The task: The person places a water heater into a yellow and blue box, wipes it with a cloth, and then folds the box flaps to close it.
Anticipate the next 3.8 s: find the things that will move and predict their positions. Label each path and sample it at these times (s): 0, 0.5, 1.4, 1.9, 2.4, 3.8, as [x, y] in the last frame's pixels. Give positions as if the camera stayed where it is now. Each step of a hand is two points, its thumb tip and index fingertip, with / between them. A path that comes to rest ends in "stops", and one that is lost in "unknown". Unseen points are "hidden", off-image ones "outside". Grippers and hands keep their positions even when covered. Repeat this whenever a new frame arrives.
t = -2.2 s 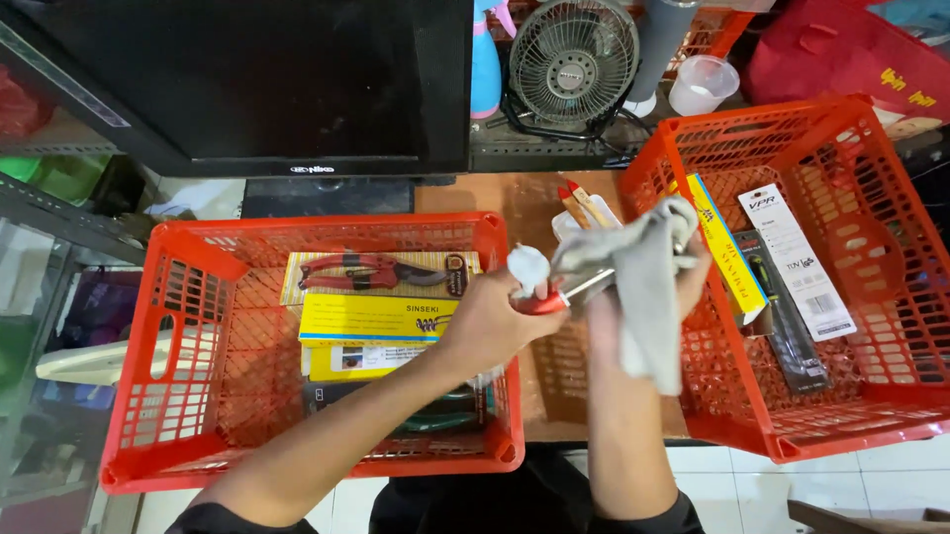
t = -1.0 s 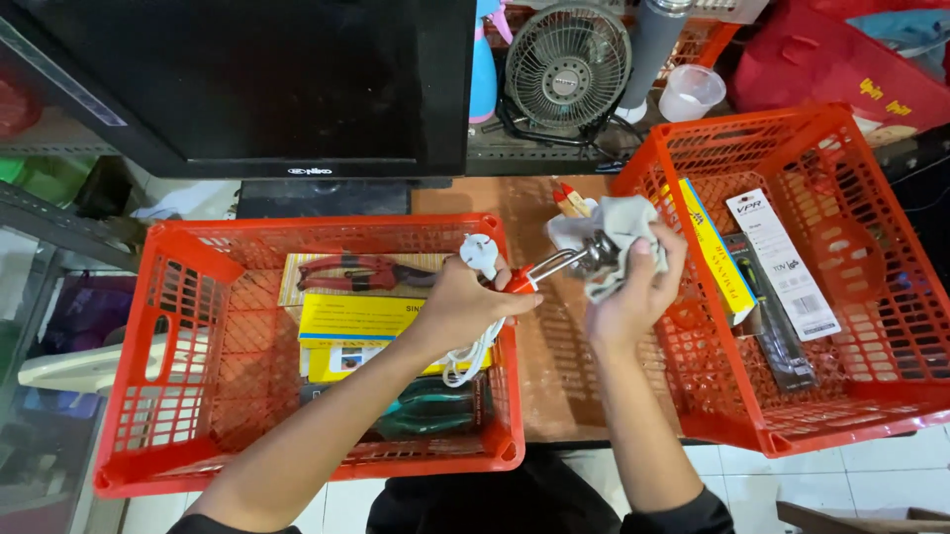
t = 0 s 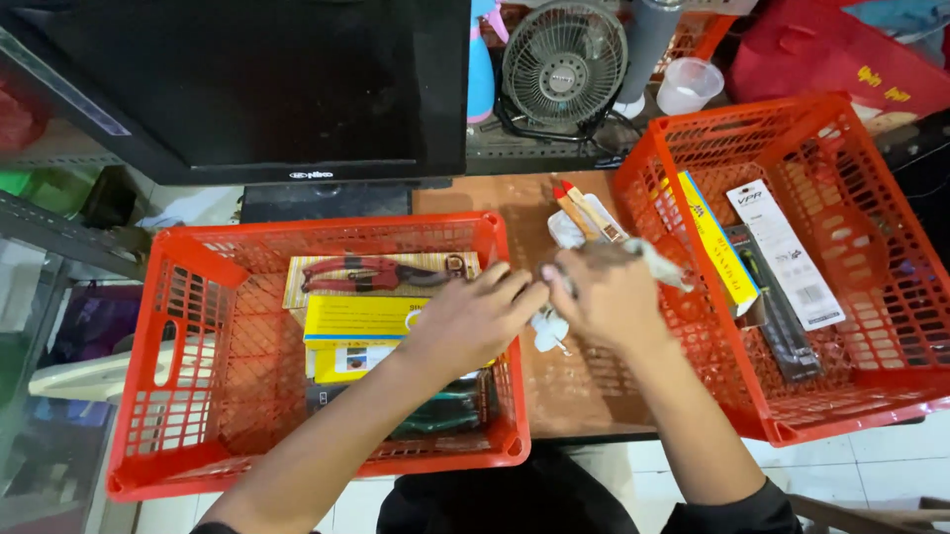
immersion water heater with red handle and white cord: [543, 294] [545, 295] [591, 299] [582, 305] [554, 279] [572, 285]
light grey cloth: [623, 257] [609, 262] [666, 256] [673, 254] [611, 251] [674, 245]
left hand: [515, 310]/[537, 288] [524, 318]/[539, 286] [581, 318]/[553, 316] [574, 331]/[548, 322] [532, 303]/[524, 290] [560, 305]/[538, 310]
right hand: [551, 274]/[566, 270] [609, 249]/[613, 266] [728, 233]/[662, 229] [747, 233]/[691, 236] [613, 216]/[613, 238] [748, 211]/[708, 225]

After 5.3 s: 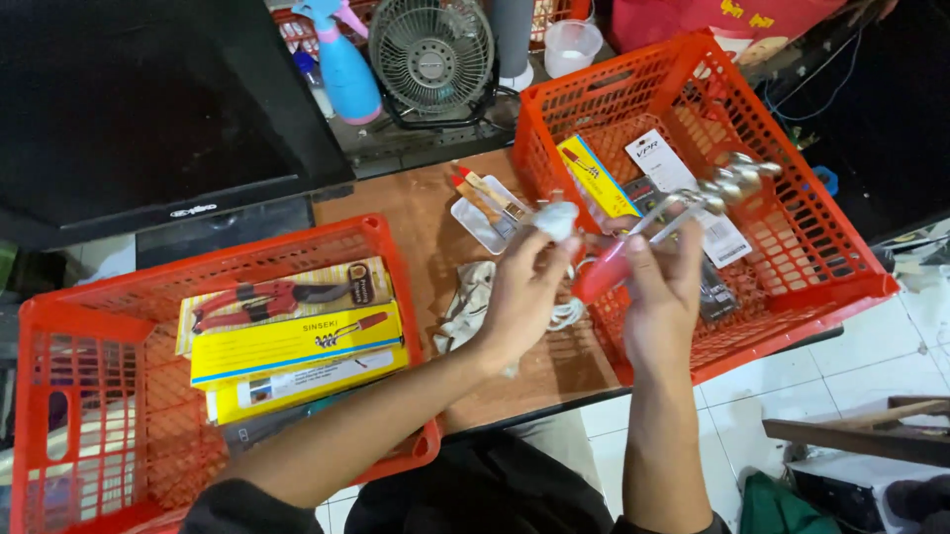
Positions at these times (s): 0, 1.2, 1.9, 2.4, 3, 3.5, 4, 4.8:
immersion water heater with red handle and white cord: [641, 240] [872, 230] [493, 333] [478, 332] [457, 311] [493, 326] [448, 321] [416, 316]
yellow and blue heater box: [597, 181] [738, 42] [276, 323] [264, 330] [271, 308] [289, 300] [281, 297] [276, 302]
left hand: [578, 243]/[576, 242] [711, 75]/[729, 3] [380, 337]/[388, 254] [360, 366]/[378, 278] [360, 341]/[393, 293] [398, 330]/[386, 278] [414, 325]/[405, 295] [389, 328]/[409, 281]
right hand: [635, 237]/[655, 206] [878, 255]/[855, 205] [511, 386]/[453, 309] [494, 377]/[450, 320] [464, 333]/[432, 304] [486, 318]/[482, 291] [447, 340]/[435, 307] [429, 335]/[413, 302]

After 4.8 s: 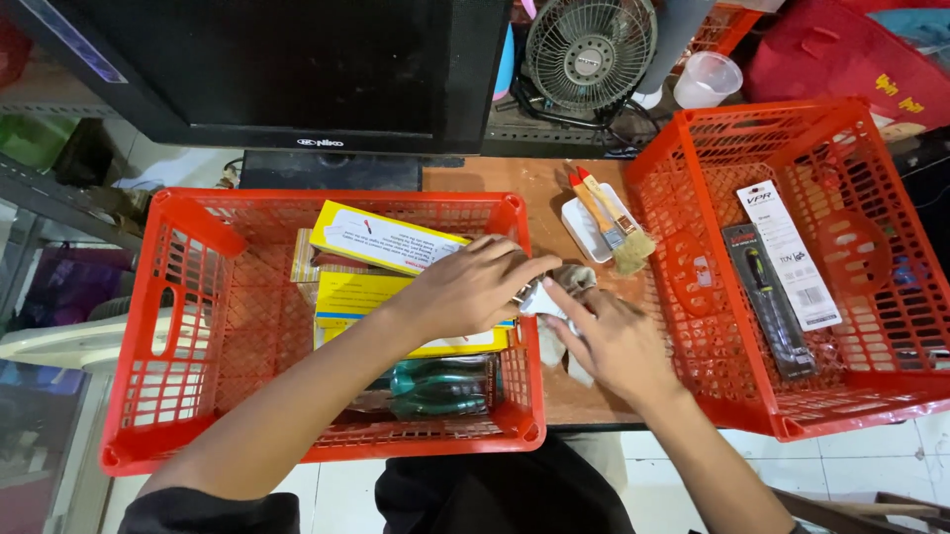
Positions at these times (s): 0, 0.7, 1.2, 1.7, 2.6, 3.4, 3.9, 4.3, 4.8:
immersion water heater with red handle and white cord: [546, 300] [561, 285] [544, 288] [542, 287] [530, 289] [523, 286] [524, 289] [550, 295] [557, 291]
left hand: [516, 304]/[554, 264] [496, 309]/[509, 312] [495, 307]/[514, 315] [498, 304]/[500, 306] [500, 307]/[515, 284] [491, 303]/[515, 266] [504, 304]/[524, 270] [511, 303]/[530, 242] [514, 318]/[507, 245]
right hand: [554, 321]/[547, 285] [565, 314]/[555, 277] [555, 306]/[547, 276] [556, 303]/[543, 276] [548, 301]/[535, 282] [538, 297]/[532, 282] [538, 292]/[533, 283] [538, 327]/[532, 281] [553, 317]/[546, 273]

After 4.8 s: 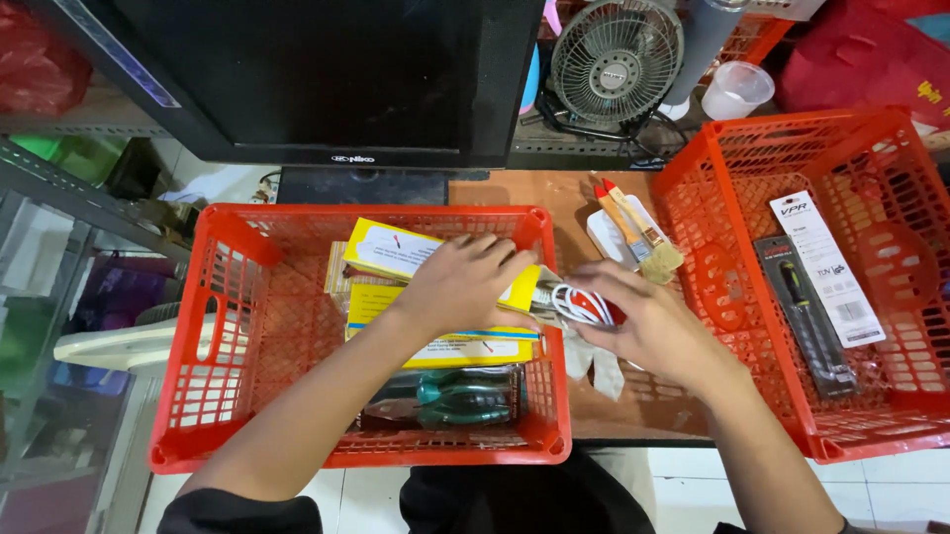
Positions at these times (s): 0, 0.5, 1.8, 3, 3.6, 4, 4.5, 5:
immersion water heater with red handle and white cord: [579, 304] [572, 298] [542, 300] [556, 306] [557, 309] [556, 301] [567, 300] [575, 291]
yellow and blue heater box: [441, 264] [444, 267] [439, 267] [449, 268] [446, 268] [450, 267] [451, 268] [461, 268]
left hand: [536, 331]/[529, 258] [546, 331]/[528, 254] [557, 341]/[531, 258] [544, 332]/[550, 267] [520, 326]/[539, 253] [513, 314]/[529, 245] [515, 315]/[527, 255] [542, 308]/[538, 254]
right hand: [576, 330]/[567, 286] [574, 318]/[564, 288] [566, 325]/[552, 313] [566, 314]/[550, 306] [577, 328]/[557, 299] [579, 308]/[568, 298] [588, 317]/[574, 290] [577, 302]/[583, 282]

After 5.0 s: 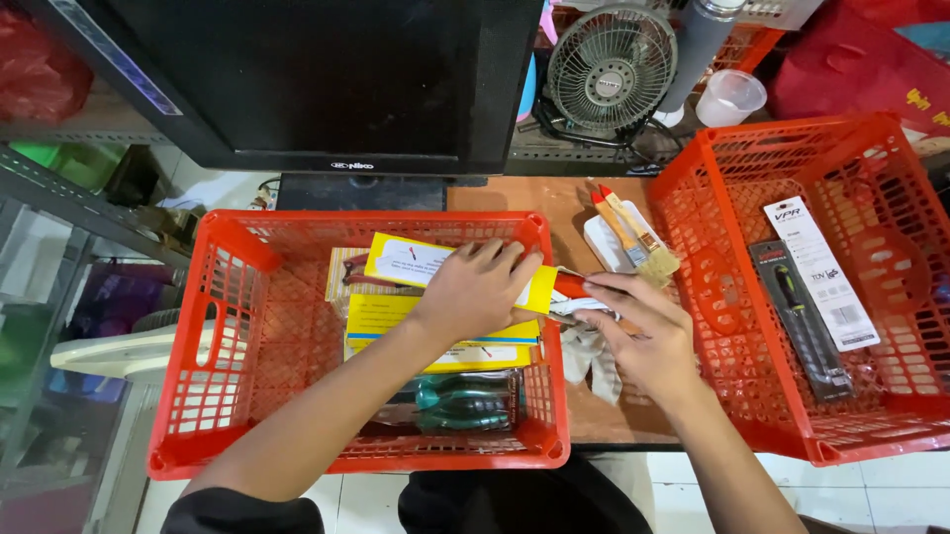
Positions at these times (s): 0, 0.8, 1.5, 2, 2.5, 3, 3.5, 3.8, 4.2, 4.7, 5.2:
immersion water heater with red handle and white cord: [573, 295] [550, 301] [564, 301] [607, 304] [661, 306] [624, 305] hidden hidden hidden [548, 289] [526, 286]
yellow and blue heater box: [460, 273] [439, 271] [456, 277] [497, 283] [554, 263] [519, 242] [493, 242] [480, 247] [474, 244] [447, 226] [437, 226]
left hand: [541, 313]/[536, 259] [471, 316]/[468, 251] [497, 315]/[490, 249] [489, 272]/[487, 235] [462, 229]/[456, 215] [448, 192]/[433, 180] [447, 188]/[428, 180] [450, 182]/[425, 185] [469, 189]/[416, 191] [455, 185]/[430, 202] [454, 187]/[418, 208]
right hand: [575, 306]/[580, 287] [570, 321]/[569, 295] [562, 314]/[563, 293] [554, 318]/[574, 274] [592, 311]/[628, 268] [615, 311]/[621, 256] [577, 313]/[575, 268] [555, 339]/[543, 276] [537, 312]/[533, 268] [532, 299]/[541, 262] [537, 299]/[536, 264]

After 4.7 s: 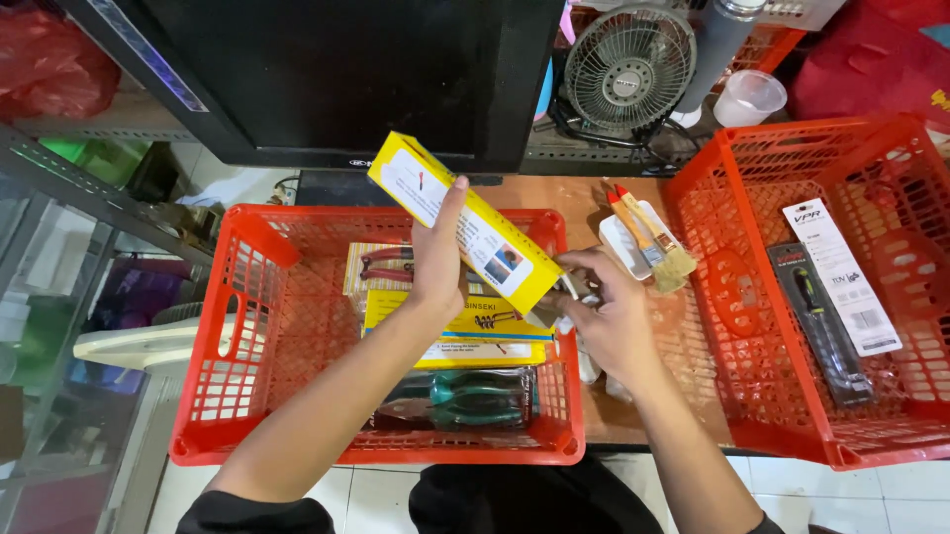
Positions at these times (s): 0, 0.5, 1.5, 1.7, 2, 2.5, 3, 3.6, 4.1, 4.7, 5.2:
immersion water heater with red handle and white cord: [566, 286] [544, 283] [532, 281] [530, 271] [532, 264] [532, 273] [532, 287] [536, 292] [530, 284] [530, 285] [522, 275]
yellow and blue heater box: [466, 223] [456, 222] [454, 218] [446, 211] [440, 212] [439, 215] [447, 219] [455, 219] [446, 217] [452, 217] [440, 210]
left hand: [476, 181]/[449, 199] [475, 182]/[436, 204] [493, 191]/[439, 209] [487, 184]/[432, 205] [475, 185]/[424, 206] [477, 194]/[422, 212] [483, 197]/[432, 212] [502, 209]/[440, 216] [490, 207]/[438, 219] [492, 204]/[445, 217] [489, 200]/[441, 209]
right hand: [549, 296]/[559, 259] [554, 296]/[554, 261] [544, 291]/[542, 251] [520, 316]/[540, 249] [530, 284]/[544, 248] [535, 285]/[543, 258] [544, 292]/[546, 249] [539, 303]/[525, 268] [537, 293]/[523, 254] [544, 283]/[530, 253] [523, 301]/[528, 259]

